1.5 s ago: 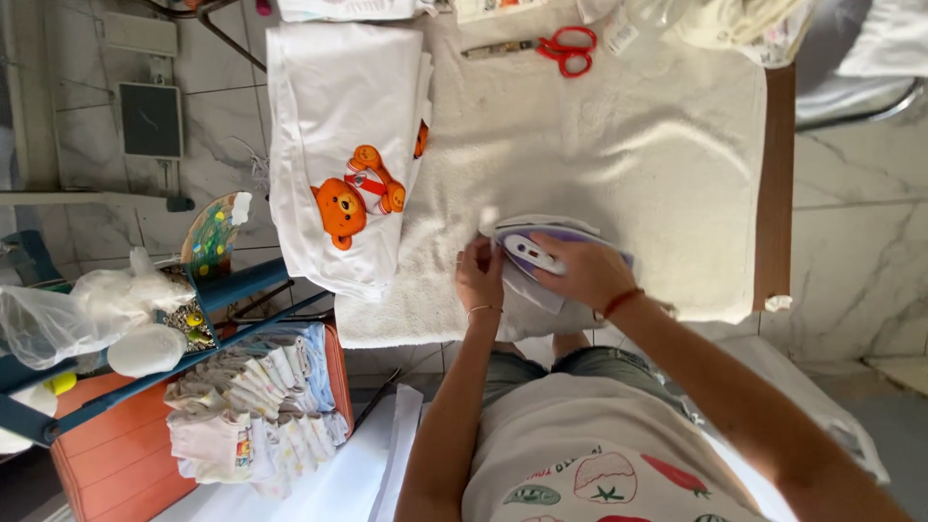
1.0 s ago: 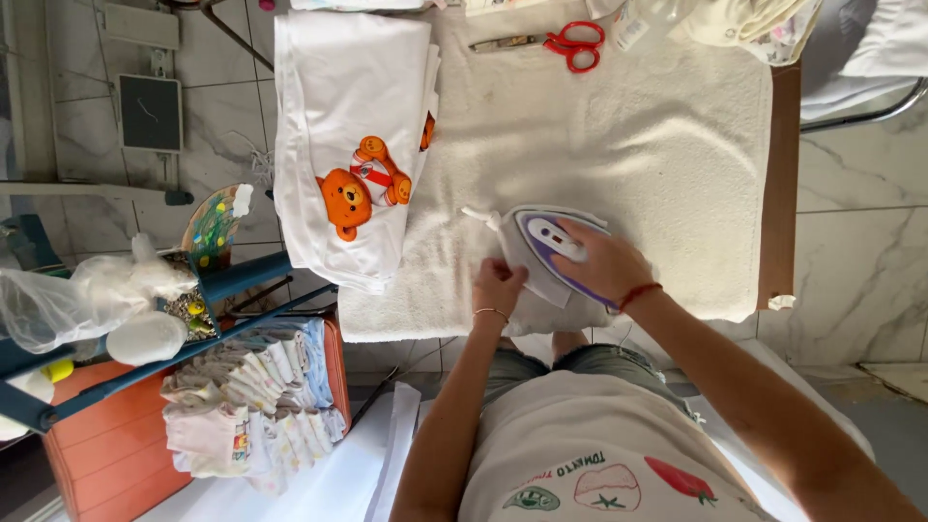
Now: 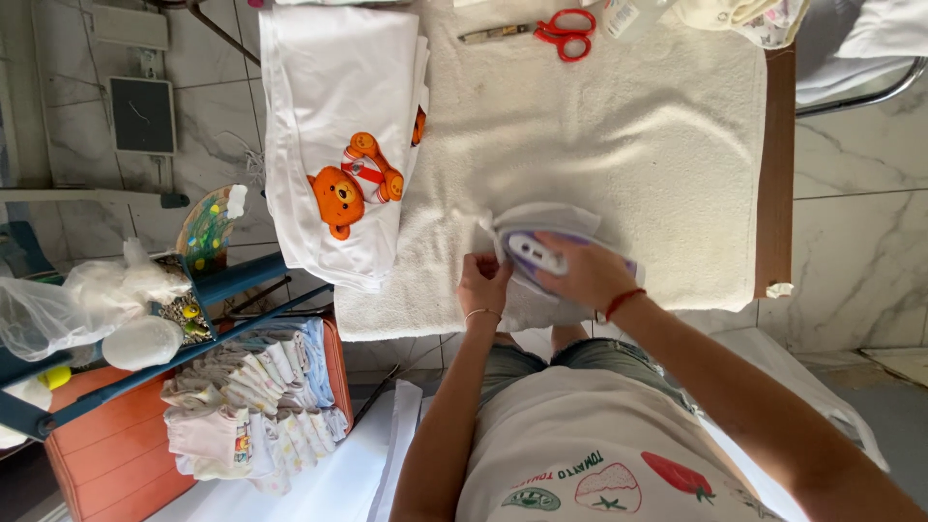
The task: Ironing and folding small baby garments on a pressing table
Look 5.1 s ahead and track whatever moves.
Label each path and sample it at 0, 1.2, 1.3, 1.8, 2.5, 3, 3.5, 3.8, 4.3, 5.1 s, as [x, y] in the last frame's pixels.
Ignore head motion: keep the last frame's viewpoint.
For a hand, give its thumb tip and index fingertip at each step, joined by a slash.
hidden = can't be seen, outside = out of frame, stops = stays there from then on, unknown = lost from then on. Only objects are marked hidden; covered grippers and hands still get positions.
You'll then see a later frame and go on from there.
purple and white iron: [567, 260] [592, 285] [576, 275] [594, 258] [568, 250] [563, 258] [570, 273] [557, 268] [562, 271] [589, 259]
left hand: [513, 261]/[493, 263] [465, 266]/[455, 272] stops
right hand: [531, 274]/[536, 235] [566, 306]/[553, 267] [551, 294]/[536, 255] [570, 260]/[579, 223] [546, 252]/[550, 215] [536, 267]/[540, 226] [546, 291]/[540, 250] [532, 280]/[528, 243] [539, 289]/[531, 250] [580, 264]/[590, 227]

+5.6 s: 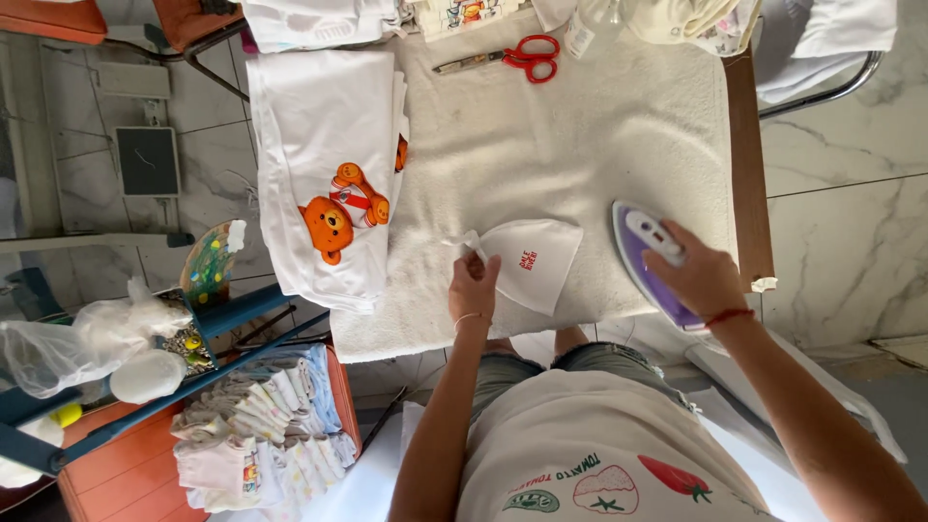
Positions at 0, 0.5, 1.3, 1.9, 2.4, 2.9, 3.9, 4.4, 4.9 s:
purple and white iron: [661, 264] [657, 226] [658, 225] [658, 225] [658, 225] [658, 225] [658, 225] [633, 254] [574, 281]
white knotted baby hat with red lettering: [525, 260] [469, 108] outside outside outside hidden hidden hidden hidden
white knotted baby hat with red lettering: hidden outside outside [781, 2] [569, 223] [515, 252] [525, 259] [530, 257] [520, 261]
left hand: [500, 257]/[479, 262] [471, 125]/[442, 102] [474, 220]/[459, 203] [665, 195]/[637, 126] [512, 222]/[519, 199] [472, 304]/[482, 280] [502, 298]/[493, 298] [504, 248]/[490, 247] [496, 249]/[486, 251]
right hand: [636, 257]/[656, 227] [657, 208]/[671, 182] outside [710, 69]/[720, 35] [610, 216]/[604, 209] [571, 276]/[568, 269] [592, 257]/[579, 254] [609, 246]/[624, 209] [539, 277]/[551, 243]

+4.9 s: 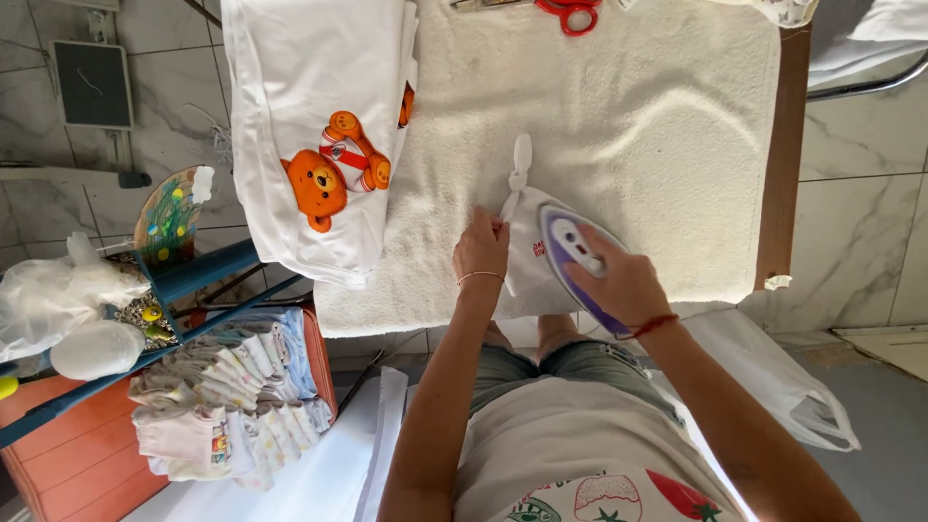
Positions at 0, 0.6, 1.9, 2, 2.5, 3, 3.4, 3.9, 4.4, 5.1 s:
purple and white iron: [587, 267] [586, 268] [582, 265] [580, 253] [571, 239] [576, 236] [584, 257] [527, 273] [551, 280] [554, 279]
left hand: [509, 227]/[497, 228] [511, 227]/[502, 229] [485, 241]/[474, 240] [482, 243]/[470, 241] [489, 300]/[481, 302] [432, 267]/[423, 273] stops
right hand: [560, 266]/[575, 227] [561, 268]/[580, 228] [549, 292]/[537, 247] [546, 278]/[530, 241] [528, 258]/[518, 218] [537, 264]/[525, 225] [547, 286]/[524, 251] [509, 265]/[533, 223] [526, 295]/[523, 251] [531, 293]/[520, 249]

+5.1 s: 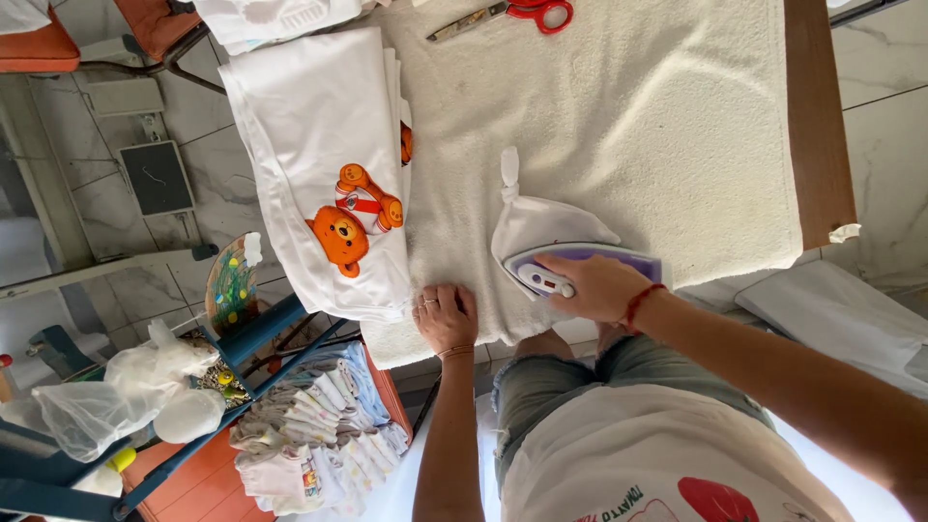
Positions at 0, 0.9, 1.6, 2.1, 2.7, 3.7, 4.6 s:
purple and white iron: [583, 276] [728, 274] [742, 248] [675, 271] [675, 265] stops
white knotted baby hat with red lettering: [545, 235] [561, 248] [615, 234] [603, 233] [609, 233] stops
left hand: [457, 288]/[451, 296] [558, 230]/[556, 223] [650, 234]/[652, 219] [580, 201]/[571, 178] [596, 198]/[592, 190] [599, 177]/[596, 174] [604, 167]/[602, 172]
right hand: [552, 300]/[535, 256] [731, 271]/[727, 223] [768, 227]/[766, 191] [680, 259]/[693, 216] [677, 250]/[690, 206] [679, 253]/[693, 208] [668, 246]/[684, 206]

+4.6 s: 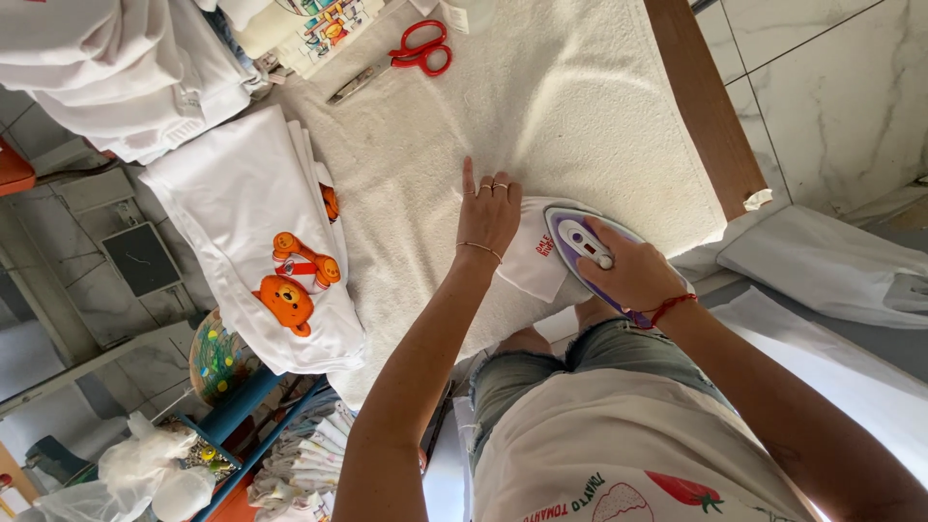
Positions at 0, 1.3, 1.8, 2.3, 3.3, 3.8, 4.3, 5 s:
purple and white iron: [602, 261] [555, 244] [669, 245] [611, 195] stops
white knotted baby hat with red lettering: [534, 249] [511, 256] [541, 250] outside outside outside hidden hidden
white baby pants: hidden hidden hidden outside outside [637, 67] outside [401, 485]
left hand: [509, 190]/[509, 195] [469, 268]/[464, 269] [508, 247]/[499, 250] outside [462, 303]/[452, 277] [503, 405]/[466, 389] [460, 468]/[479, 440] [413, 396]/[416, 360]
right hand: [569, 259]/[584, 215] [518, 246]/[529, 209] [638, 245]/[646, 204] [577, 191]/[587, 148] outside [596, 191]/[605, 217] [560, 407]/[561, 420] [423, 463]/[421, 454]

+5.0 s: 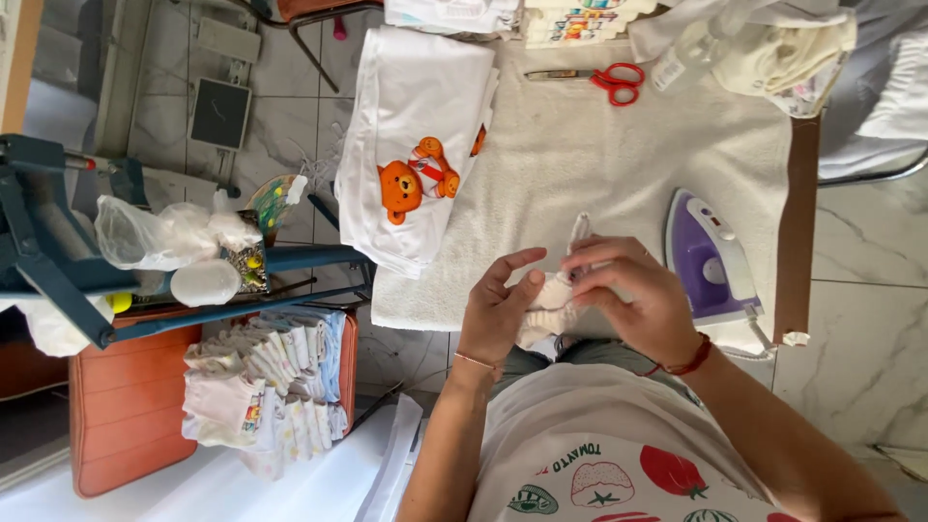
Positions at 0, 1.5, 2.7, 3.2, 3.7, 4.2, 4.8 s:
red-handled scissors: [596, 78] [657, 374] [627, 378] [776, 206] [770, 174] [753, 164] [753, 164]
white baby pants: [558, 290] [524, 312] [533, 332] [583, 290] [539, 216] [528, 215] [563, 194]
left hand: [534, 274]/[538, 258] [518, 314]/[521, 300] [526, 330]/[528, 316] [577, 291]/[594, 276] [488, 282]/[478, 262] [498, 272]/[483, 270] [496, 202]/[475, 211]
right hand: [564, 296]/[568, 288] [673, 384]/[664, 407] [666, 366]/[646, 399] [747, 241]/[751, 231] [771, 204]/[779, 177] [618, 238]/[632, 208] [711, 185]/[737, 185]

